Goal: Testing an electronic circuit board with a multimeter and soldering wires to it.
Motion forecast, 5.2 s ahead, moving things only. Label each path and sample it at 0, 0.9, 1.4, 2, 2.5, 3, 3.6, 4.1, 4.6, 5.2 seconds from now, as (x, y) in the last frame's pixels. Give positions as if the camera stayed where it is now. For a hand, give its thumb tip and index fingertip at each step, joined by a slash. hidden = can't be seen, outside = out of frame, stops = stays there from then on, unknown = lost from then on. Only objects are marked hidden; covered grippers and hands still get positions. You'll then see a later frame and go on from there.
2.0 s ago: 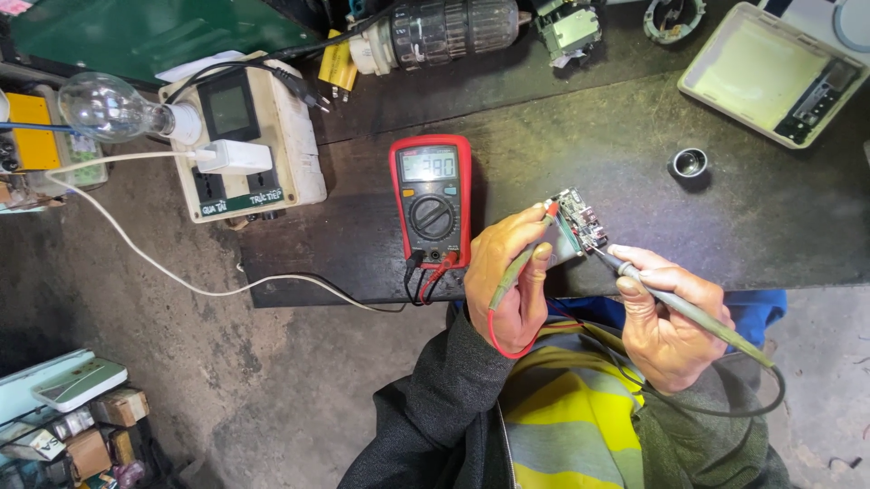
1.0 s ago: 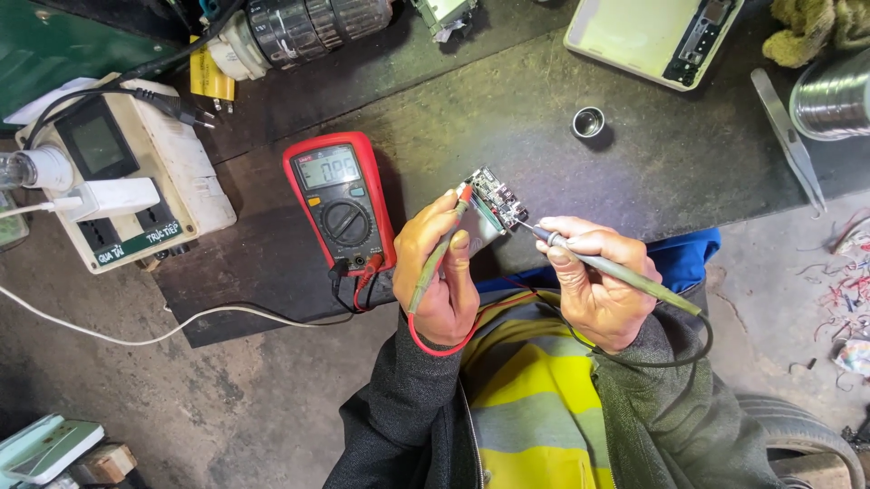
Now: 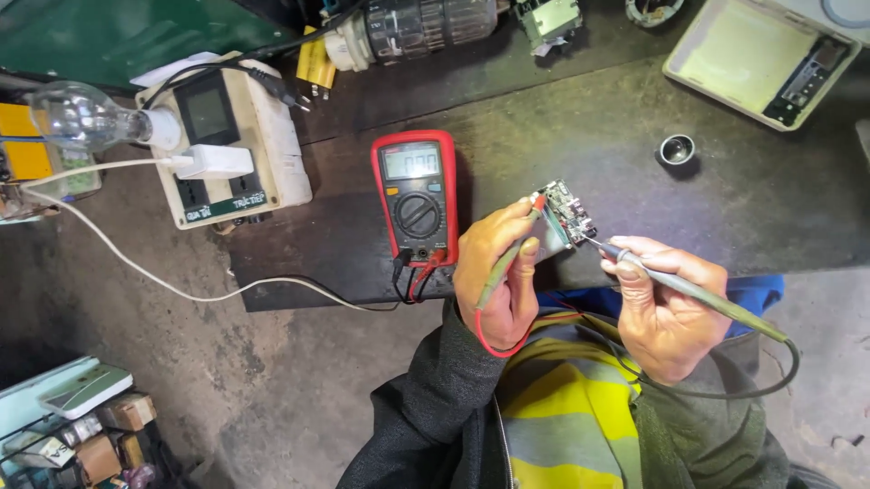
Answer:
right hand: (626, 264)/(657, 260) (620, 257)/(642, 263) stops

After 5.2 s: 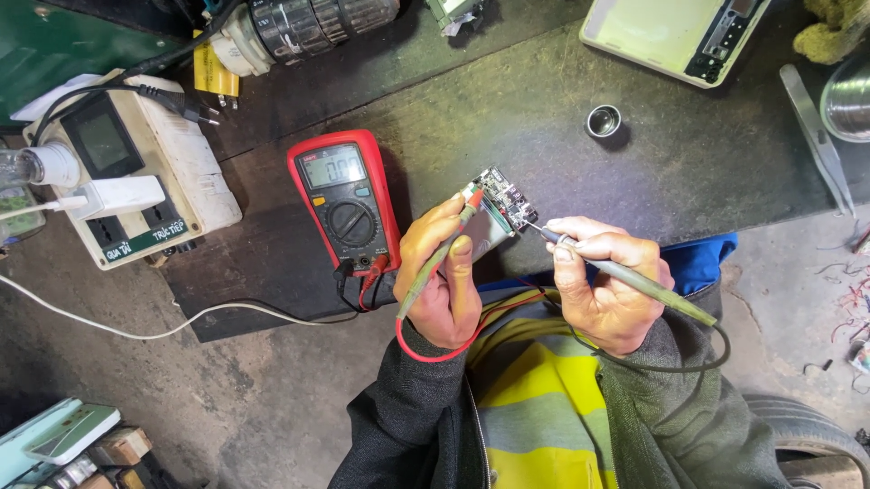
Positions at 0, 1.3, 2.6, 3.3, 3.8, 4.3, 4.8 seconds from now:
red-tipped multimeter probe: (439, 254) (465, 278) stops
left hand: (461, 237)/(459, 219) (495, 269)/(491, 251) stops

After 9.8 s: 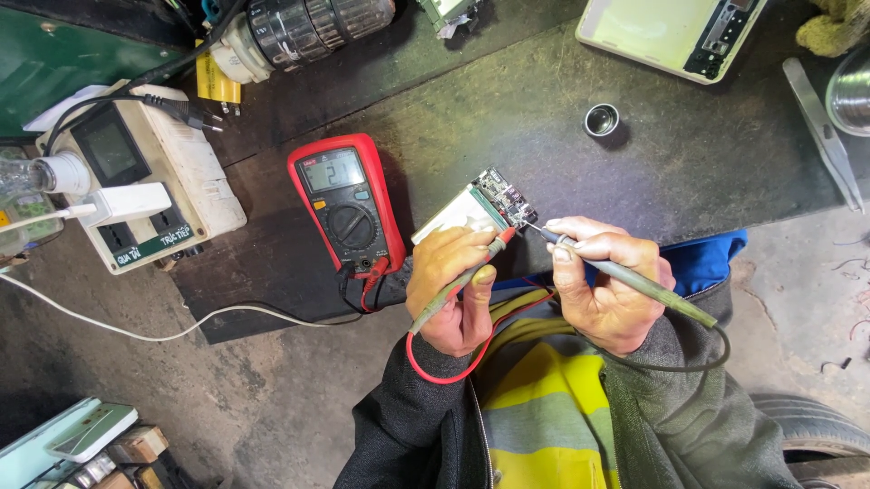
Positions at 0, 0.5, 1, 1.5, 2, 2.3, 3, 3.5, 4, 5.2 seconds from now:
red-tipped multimeter probe: (461, 278) (462, 277) (458, 277) (456, 281) (457, 280) (460, 278) (457, 279) (455, 281) (455, 281) (436, 250)
left hand: (491, 272)/(488, 254) (491, 272)/(485, 253) (482, 273)/(484, 253) (476, 276)/(484, 255) (478, 275)/(485, 253) (489, 269)/(485, 251) (488, 272)/(485, 253) (475, 277)/(484, 256) (481, 275)/(484, 255) (461, 232)/(453, 214)

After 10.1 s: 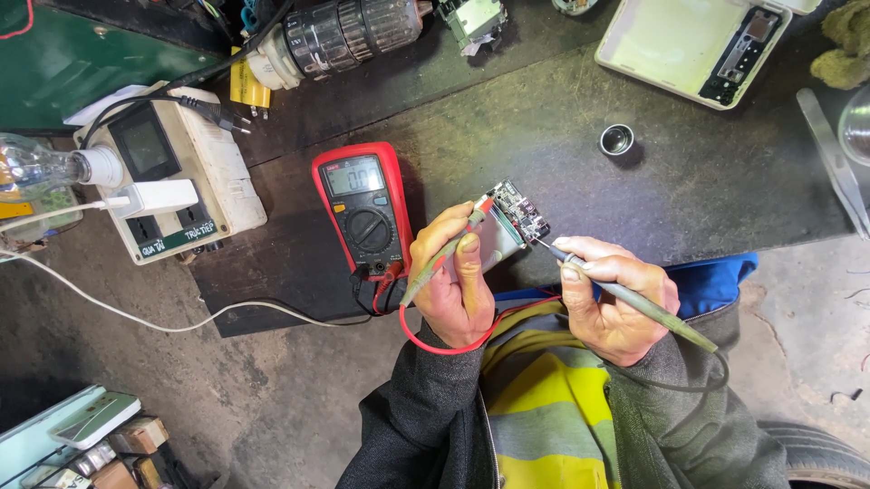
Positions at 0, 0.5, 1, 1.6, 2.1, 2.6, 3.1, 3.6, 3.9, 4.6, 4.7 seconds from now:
red-tipped multimeter probe: (444, 250) (444, 249) (443, 253) (433, 274) (432, 278) (429, 284) (429, 287) (449, 301) (614, 395) (614, 316) (605, 306)
black-tipped multimeter probe: (631, 296) (630, 296) (628, 294) (643, 297) (690, 261) (632, 267) (626, 273) (665, 295) (616, 362) (654, 318) (649, 308)
left hand: (469, 235)/(463, 220) (468, 236)/(462, 219) (467, 238)/(462, 218) (457, 262)/(450, 241) (470, 266)/(459, 273) (450, 275)/(454, 283) (449, 283)/(455, 282) (469, 293)/(472, 296) (582, 398)/(599, 390) (533, 342)/(539, 329) (515, 336)/(520, 326)
right hand: (563, 264)/(585, 271) (564, 262)/(588, 272) (564, 259)/(587, 271) (579, 267)/(598, 275) (660, 260)/(674, 241) (598, 254)/(615, 232) (594, 255)/(608, 234) (632, 281)/(641, 264) (588, 423)/(606, 349) (616, 301)/(618, 283) (602, 293)/(606, 274)

